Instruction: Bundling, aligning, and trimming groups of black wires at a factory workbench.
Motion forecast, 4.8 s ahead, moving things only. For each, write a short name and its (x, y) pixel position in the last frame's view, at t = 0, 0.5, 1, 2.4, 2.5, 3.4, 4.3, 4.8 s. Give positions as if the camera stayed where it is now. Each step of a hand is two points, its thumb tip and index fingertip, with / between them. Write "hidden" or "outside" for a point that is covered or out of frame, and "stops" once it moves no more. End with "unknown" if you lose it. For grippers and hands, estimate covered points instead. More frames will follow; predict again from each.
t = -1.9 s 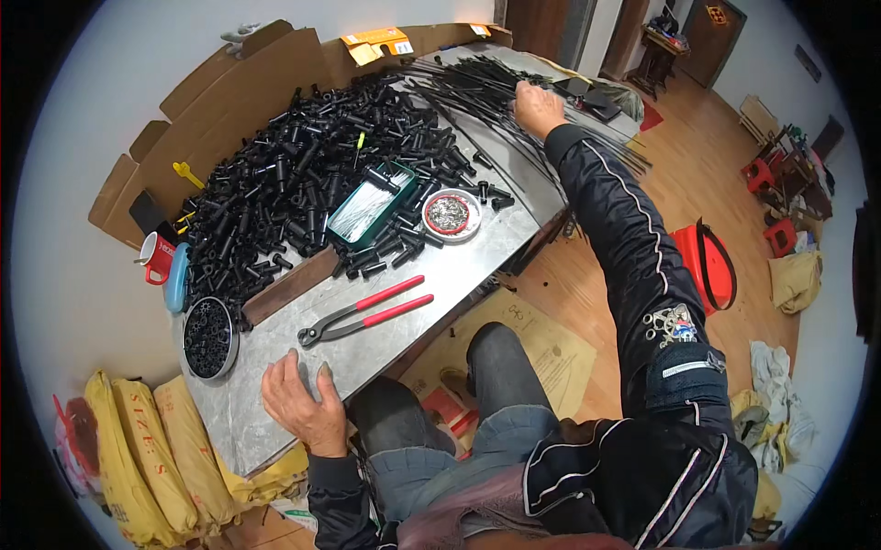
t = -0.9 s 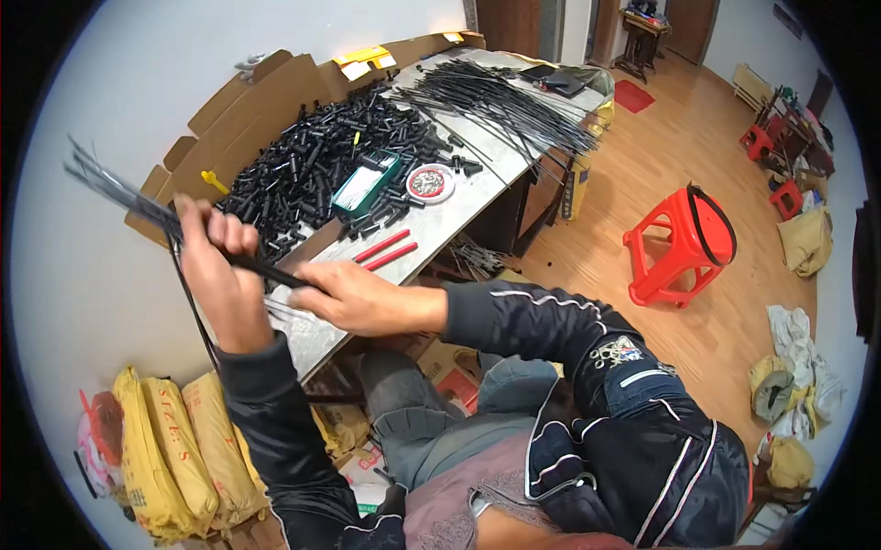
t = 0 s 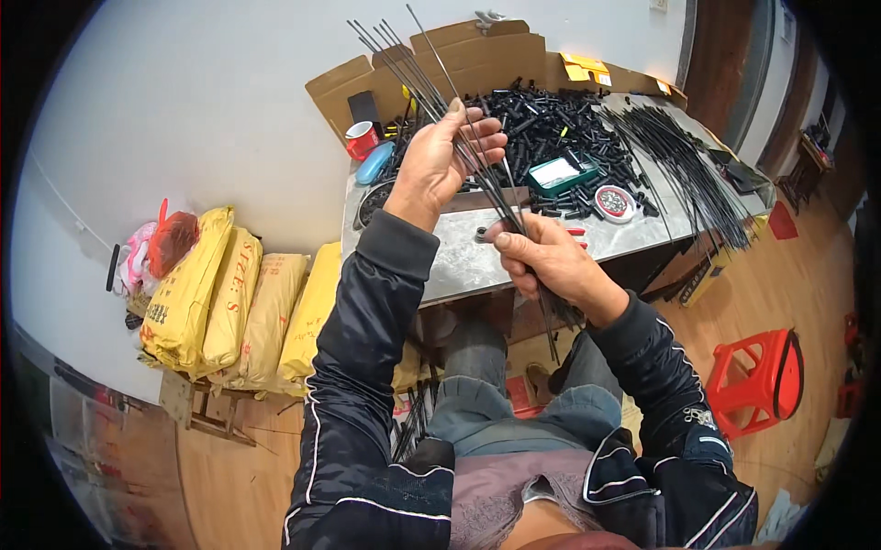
bundle of thin black rods: (493, 192) (501, 186) (496, 197) (490, 229) (491, 230) (491, 209) (618, 137) (646, 139)
left hand: (448, 98)/(481, 114) (475, 103)/(504, 124) (453, 107)/(487, 115) (497, 190)/(526, 202) (498, 189)/(527, 202) (481, 157)/(500, 152) (480, 150)/(504, 152) (465, 130)/(492, 136)
right hand: (498, 234)/(493, 241) (510, 254)/(505, 242) (515, 277)/(504, 270) (500, 126)/(479, 135) (509, 119)/(481, 131) (500, 226)/(503, 234) (610, 79)/(594, 100) (621, 82)/(612, 102)

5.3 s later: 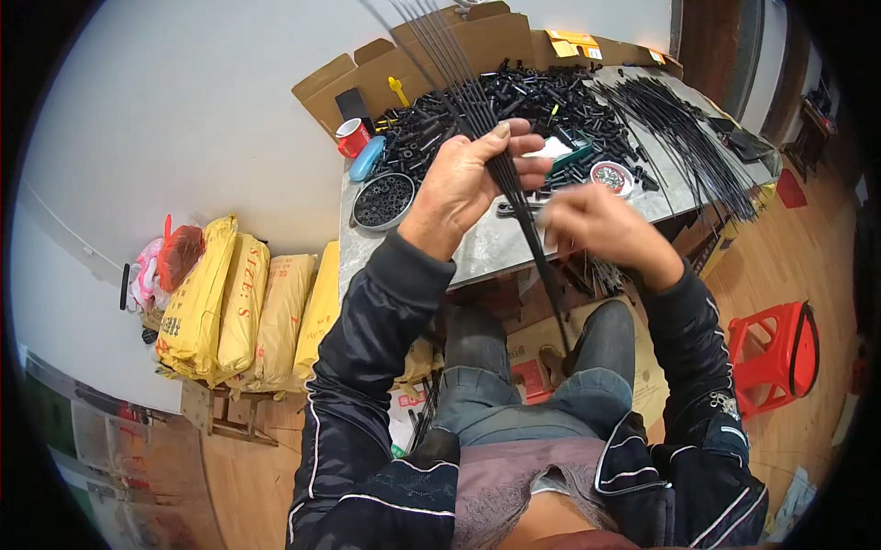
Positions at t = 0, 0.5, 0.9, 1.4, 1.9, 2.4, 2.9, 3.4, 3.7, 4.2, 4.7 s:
bundle of thin black rods: (507, 179) (434, 245) (479, 228) (469, 206) (465, 226) stops
left hand: (504, 124)/(522, 124) (444, 244)/(478, 238) (496, 243)/(509, 239) (500, 269)/(469, 217) (448, 240)/(452, 189) (465, 199)/(470, 185) (465, 195)/(470, 181) (463, 191)/(469, 180) (456, 187)/(464, 178) stops
right hand: (544, 217)/(550, 233) (476, 246)/(465, 243) (483, 166)/(469, 140) (448, 210)/(435, 216) (452, 237)/(440, 245) (544, 153)/(544, 149) (546, 154)/(549, 151) (517, 121)/(519, 120) (505, 136)/(508, 134) (548, 152)/(547, 149) (547, 150)/(549, 147)

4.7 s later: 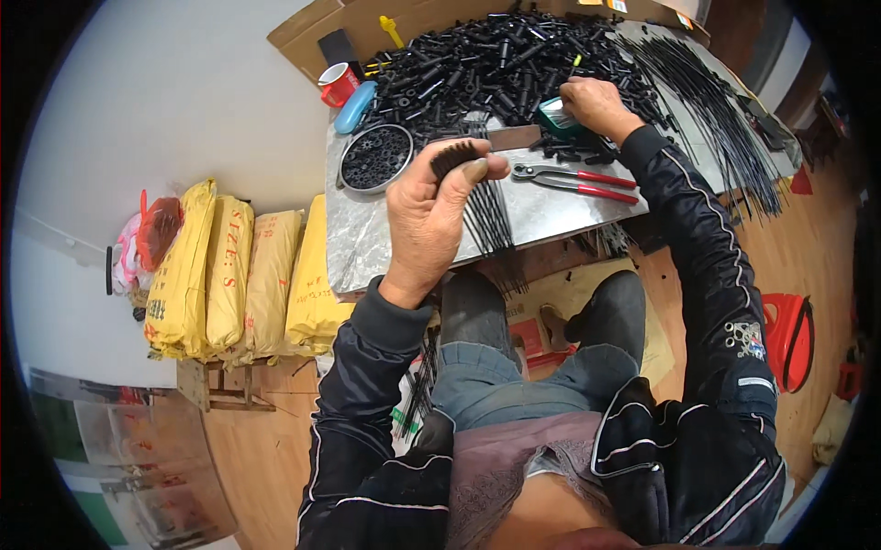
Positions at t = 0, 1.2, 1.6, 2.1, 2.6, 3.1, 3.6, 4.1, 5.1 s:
bundle of thin black rods: (480, 206) (488, 209) (493, 213) (490, 217) (494, 222) (488, 222) (492, 224) (499, 214) (519, 213)
thin silver wire: hidden (499, 147) (496, 141) (490, 146) (490, 147) (484, 145) (480, 150) hidden hidden
left hand: (476, 164)/(483, 147) (488, 163)/(499, 153) (505, 169)/(511, 154) (504, 173)/(515, 157) (508, 174)/(523, 158) (506, 175)/(513, 156) (500, 185)/(507, 161) (527, 233)/(521, 212) unknown
right hand: (569, 105)/(571, 102) (522, 137)/(513, 133) (518, 145)/(515, 132) (517, 150)/(513, 135) (504, 157)/(500, 133) (497, 157)/(498, 131) (489, 160)/(492, 135) (448, 169)/(466, 146) (472, 98)/(476, 93)

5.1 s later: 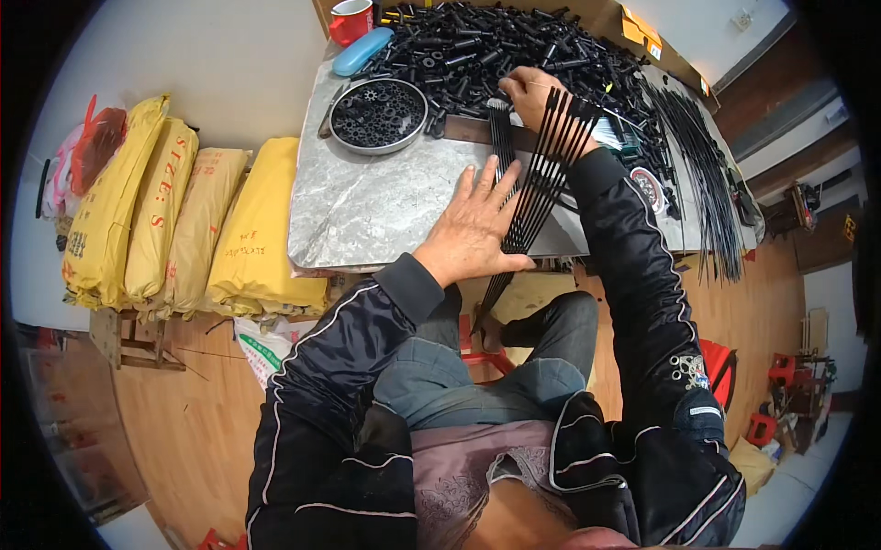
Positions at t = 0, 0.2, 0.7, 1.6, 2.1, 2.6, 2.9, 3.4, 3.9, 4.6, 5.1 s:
bundle of thin black rods: (528, 222) (527, 222) (520, 235) (510, 232) (511, 233) (513, 239) stops
thin silver wire: hidden (590, 130) (586, 166) (557, 271) (586, 261) (603, 244) (603, 237) (605, 230) (586, 239) (561, 252) (563, 259)
right hand: (504, 85)/(507, 81) (568, 99)/(572, 94) (597, 131)/(598, 126) (545, 133)/(538, 126) (545, 132)/(537, 125) (540, 126)/(533, 123) (528, 120)/(523, 116) (540, 124)/(537, 116) (528, 124)/(530, 121) (600, 123)/(601, 119) (593, 123)/(594, 119)

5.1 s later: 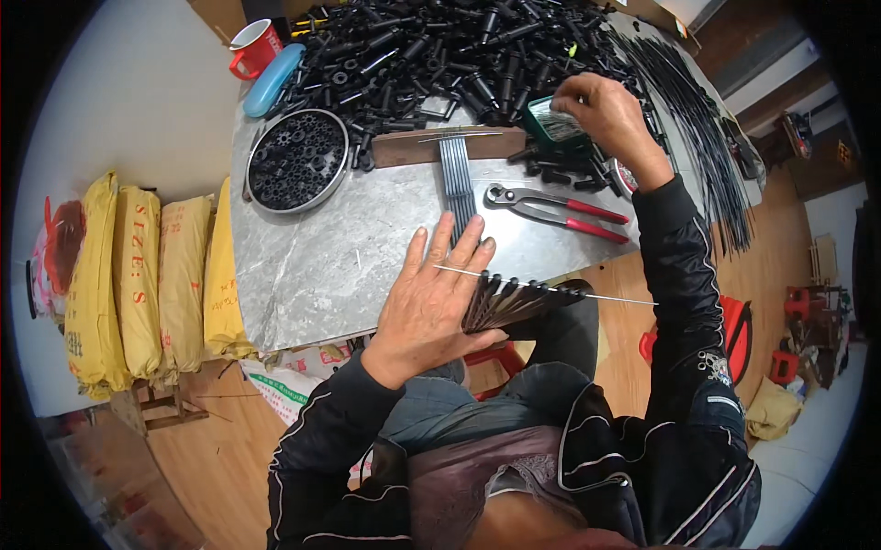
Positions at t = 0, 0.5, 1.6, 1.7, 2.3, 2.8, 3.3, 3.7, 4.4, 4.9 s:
bundle of thin black rods: (478, 282) (477, 282) (480, 287) (479, 288) (480, 288) (480, 289) (482, 289) (434, 237) (526, 385) (495, 352)
thin silver wire: (542, 287) (530, 284) (568, 277) (567, 277) (572, 278) (576, 278) (575, 256) hidden hidden hidden
thin silver wire: hidden hidden (467, 127) (467, 126) (458, 127) (449, 128) (450, 129) hidden hidden hidden
right hand: (559, 102)/(560, 96) (562, 98)/(557, 91) (504, 119)/(494, 118) (506, 121)/(496, 116) (487, 116)/(480, 116) (464, 115)/(456, 108) (484, 124)/(468, 110) (458, 195)/(431, 178) (507, 404)/(496, 389) (510, 464)/(491, 443)

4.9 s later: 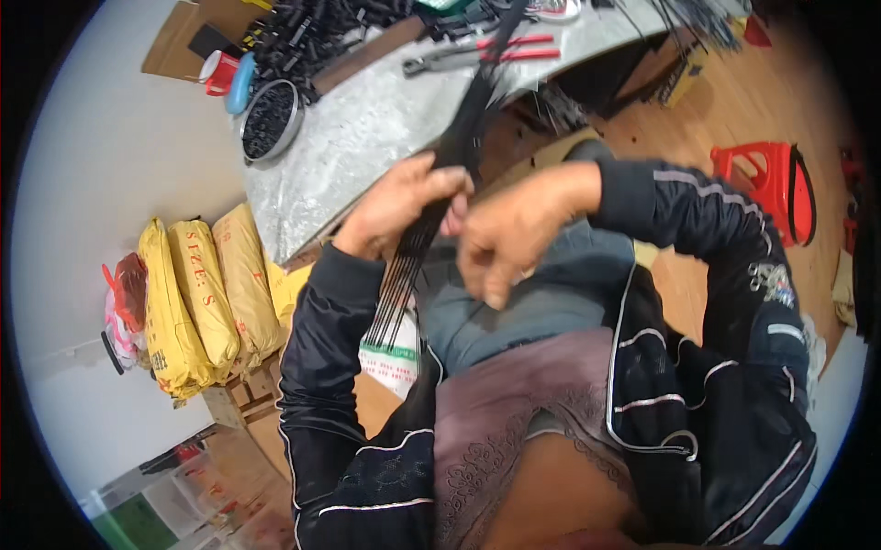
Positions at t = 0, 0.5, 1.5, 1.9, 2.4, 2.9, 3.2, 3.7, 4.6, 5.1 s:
bundle of thin black rods: (443, 186) (483, 157) (513, 181) (513, 232) (512, 233) (513, 227) (510, 216) (514, 198) (511, 211) (510, 242)
thin silver wire: hidden hidden (500, 171) (482, 166) (484, 160) (506, 156) (500, 153) (504, 142) (491, 154) (492, 160)
thin silver wire: hidden hidden (499, 159) (478, 155) (487, 148) (506, 144) (501, 140) (505, 132) (499, 142) (496, 146)
black plastic tube fitting: hidden hidden hidden hidden hidden hidden hidden (288, 10) (397, 98) (423, 156)
left hand: (461, 176)/(468, 187) (495, 165)/(505, 166) (486, 168)/(529, 177) (501, 167)/(499, 153) (491, 169)/(499, 157) (488, 174)/(485, 143) (333, 22)/(319, 23) outside/(301, 6) (423, 112)/(416, 111) (445, 151)/(457, 142)
right hand: (501, 309)/(487, 295) (507, 262)/(508, 254) (525, 26)/(423, 45) (511, 119)/(504, 107) (534, 140)/(535, 145) (493, 195)/(475, 195) (491, 183)/(471, 189) (496, 168)/(478, 180) (494, 173)/(475, 175) (487, 187)/(469, 193)

